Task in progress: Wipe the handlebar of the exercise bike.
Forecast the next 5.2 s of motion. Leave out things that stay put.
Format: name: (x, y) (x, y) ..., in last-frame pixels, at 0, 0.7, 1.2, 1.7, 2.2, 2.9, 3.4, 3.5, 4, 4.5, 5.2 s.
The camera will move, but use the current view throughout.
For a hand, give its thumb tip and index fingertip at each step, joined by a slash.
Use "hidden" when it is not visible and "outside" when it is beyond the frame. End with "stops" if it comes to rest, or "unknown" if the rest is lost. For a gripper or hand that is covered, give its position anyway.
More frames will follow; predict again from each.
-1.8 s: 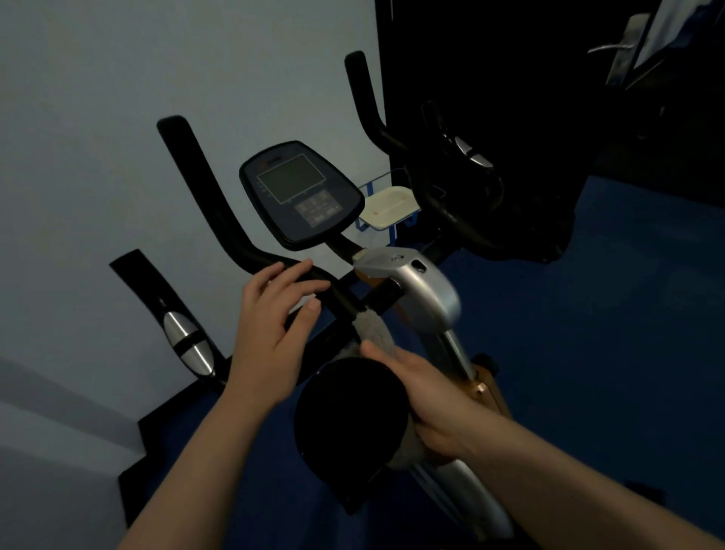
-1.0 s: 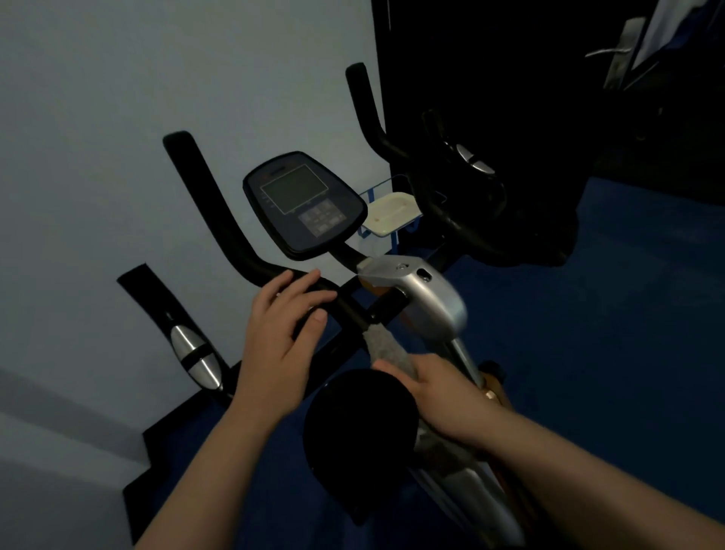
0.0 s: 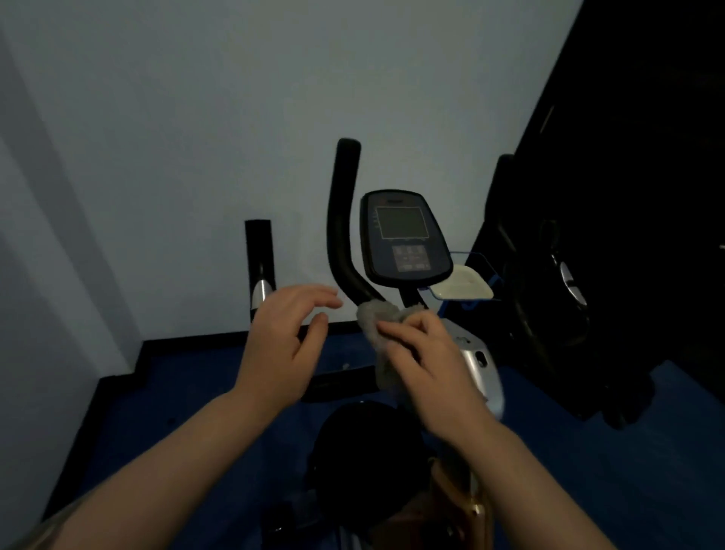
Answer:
gray cleaning cloth: (378, 329) (328, 372) (311, 378) (278, 344) (268, 289) (243, 240) (257, 290) (256, 340) (274, 354) (269, 348) (365, 354)
left hand: (321, 311)/(339, 304) (288, 319)/(313, 311) (256, 262)/(268, 228) (263, 233)/(286, 220) (247, 222)/(278, 211) (229, 218)/(266, 211) (230, 220)/(263, 210) (231, 221)/(262, 210) (240, 231)/(266, 215) stops
right hand: (378, 343)/(371, 319) (336, 374)/(331, 357) (317, 363)/(316, 357) (295, 319)/(300, 313) (262, 293)/(281, 281) (262, 208)/(255, 223) (251, 278)/(266, 282) (270, 306)/(276, 321) (260, 357)/(295, 358) (282, 347)/(284, 353) (333, 347)/(313, 348)

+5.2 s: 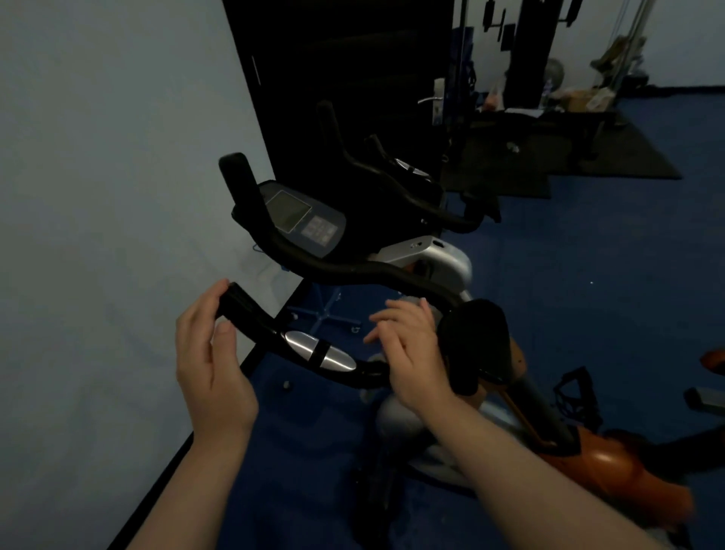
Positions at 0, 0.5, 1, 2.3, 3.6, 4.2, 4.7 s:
gray cleaning cloth: (409, 299) (412, 306) (368, 379) (276, 334) (352, 391) (364, 388) (361, 384)
left hand: (219, 324)/(223, 286) (219, 325)/(222, 286) (224, 319)/(230, 284) (255, 276)/(280, 264) (297, 287)/(267, 318) (295, 288)/(273, 314) (291, 295)/(271, 313)
right hand: (386, 319)/(366, 340) (390, 339)/(361, 337) (378, 356)/(354, 342) (266, 343)/(281, 322) (367, 347)/(361, 362) (373, 330)/(387, 297) (368, 348)/(355, 357)

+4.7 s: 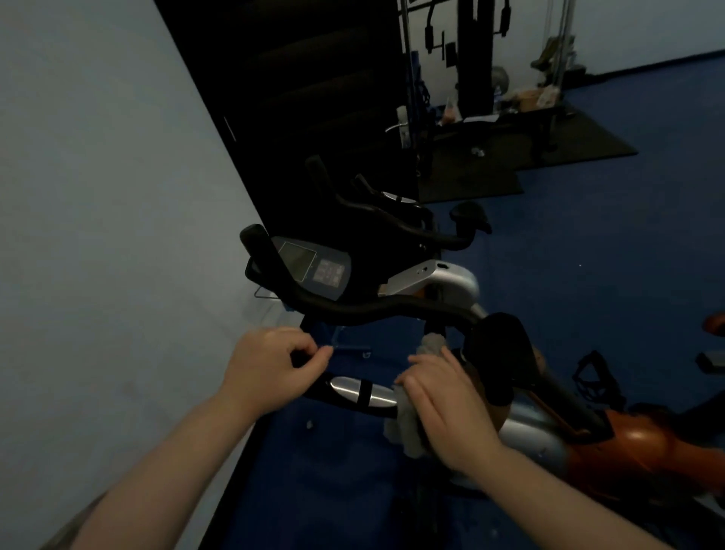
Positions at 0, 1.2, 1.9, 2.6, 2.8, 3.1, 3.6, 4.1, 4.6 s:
gray cleaning cloth: (408, 414) (408, 380) (396, 396) (336, 413) (311, 405) (319, 415) (314, 422) (359, 414) (401, 417)
left hand: (330, 344)/(312, 364) (317, 334)/(299, 368) (310, 329)/(300, 362) (282, 318)/(306, 338) (285, 319)/(308, 326) (282, 320)/(303, 320) (281, 320)/(303, 323) (283, 321)/(303, 329) (286, 326)/(295, 334)
right hand: (408, 379)/(395, 389) (407, 373)/(421, 337) (376, 419)/(389, 366) (335, 408)/(339, 375) (299, 397)/(311, 379) (304, 400)/(308, 378) (306, 388)/(304, 377) (368, 405)/(345, 381) (409, 400)/(388, 371)

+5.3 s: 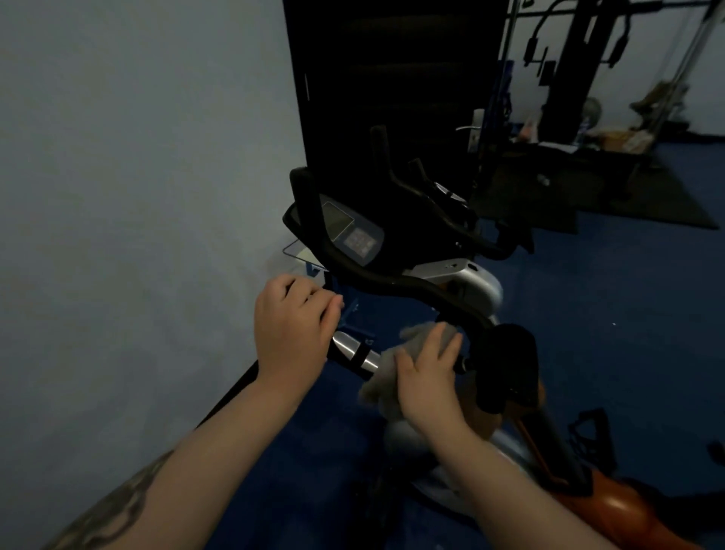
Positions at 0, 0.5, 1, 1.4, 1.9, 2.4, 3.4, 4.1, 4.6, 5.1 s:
gray cleaning cloth: (390, 374) (388, 393) (383, 389) (365, 385) (315, 348) (297, 352) (417, 355) (412, 358) (416, 355) (428, 331)
left hand: (331, 293)/(329, 300) (330, 290)/(328, 300) (330, 289)/(328, 299) (330, 299)/(327, 300) (306, 275)/(328, 286) (304, 275)/(329, 276) (301, 274)/(325, 276) stops
right hand: (402, 343)/(445, 316) (399, 353)/(430, 321) (398, 369)/(397, 337) (370, 367)/(381, 366) (311, 339)/(324, 315) (287, 318)/(298, 282) (398, 358)/(434, 327) (420, 338)/(440, 315) (401, 357)/(422, 332) (404, 348)/(424, 318)

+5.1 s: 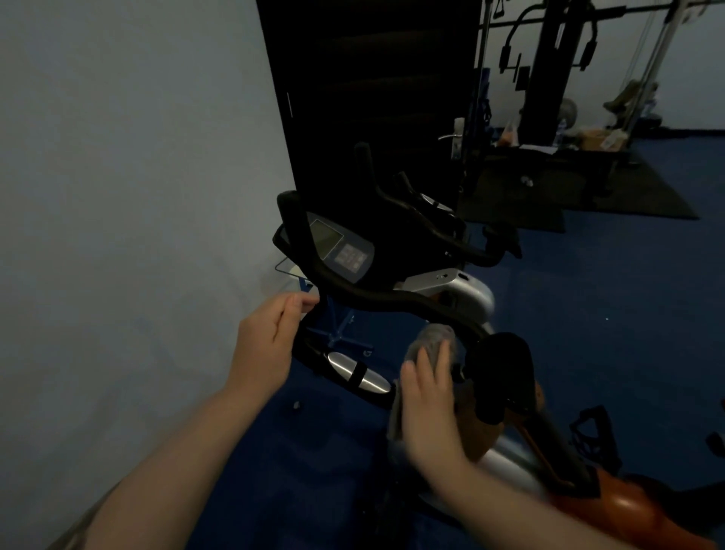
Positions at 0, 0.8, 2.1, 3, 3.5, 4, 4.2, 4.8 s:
gray cleaning cloth: (424, 346) (394, 393) (386, 410) (303, 378) (312, 366) (360, 383) (384, 387) (375, 430)
left hand: (293, 299)/(317, 299) (292, 297)/(316, 300) (294, 299)/(317, 301) (293, 299)/(317, 302) (297, 299)/(321, 302) (330, 321)/(332, 298) (376, 376)/(377, 367) (357, 375)/(351, 381)
right hand: (401, 364)/(419, 333) (395, 394)/(404, 367) (396, 398)/(390, 373) (298, 358)/(322, 344) (310, 369)/(327, 355) (391, 395)/(387, 366) (381, 397)/(372, 365) (371, 397)/(391, 386)

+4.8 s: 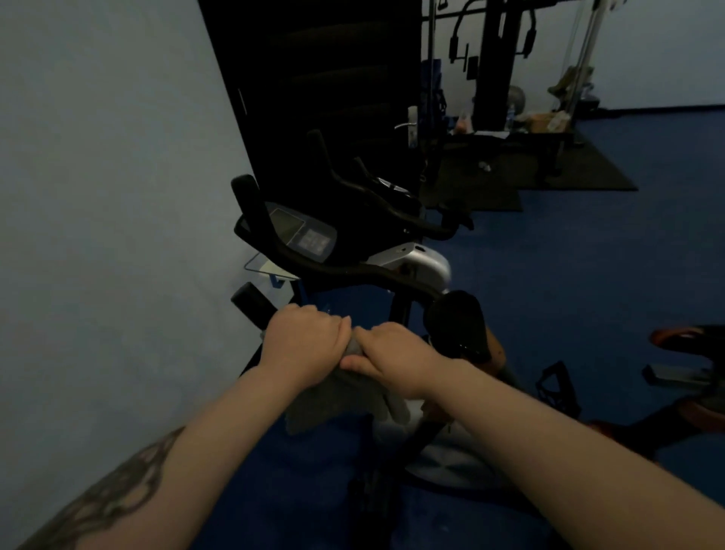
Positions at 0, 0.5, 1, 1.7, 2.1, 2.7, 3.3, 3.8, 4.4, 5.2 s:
gray cleaning cloth: (346, 391) (406, 316) (465, 313) (479, 353) (474, 345) (467, 344) (448, 339) (465, 343) (467, 339) (473, 345)
left hand: (326, 345)/(319, 349) (357, 286)/(355, 317) (403, 293)/(397, 311) (373, 319)/(373, 344) (372, 316)/(371, 342) (365, 321)/(368, 342) (374, 316)/(371, 342) (371, 320)/(375, 344) (363, 331)/(374, 345) (363, 332)/(375, 345)
right hand: (338, 360)/(358, 351) (378, 286)/(375, 293) (482, 332)/(452, 320) (413, 291)/(423, 310) (407, 297)/(438, 312) (429, 297)/(437, 314) (434, 302)/(425, 303) (445, 281)/(437, 301) (444, 283)/(445, 300) (421, 287)/(436, 300)

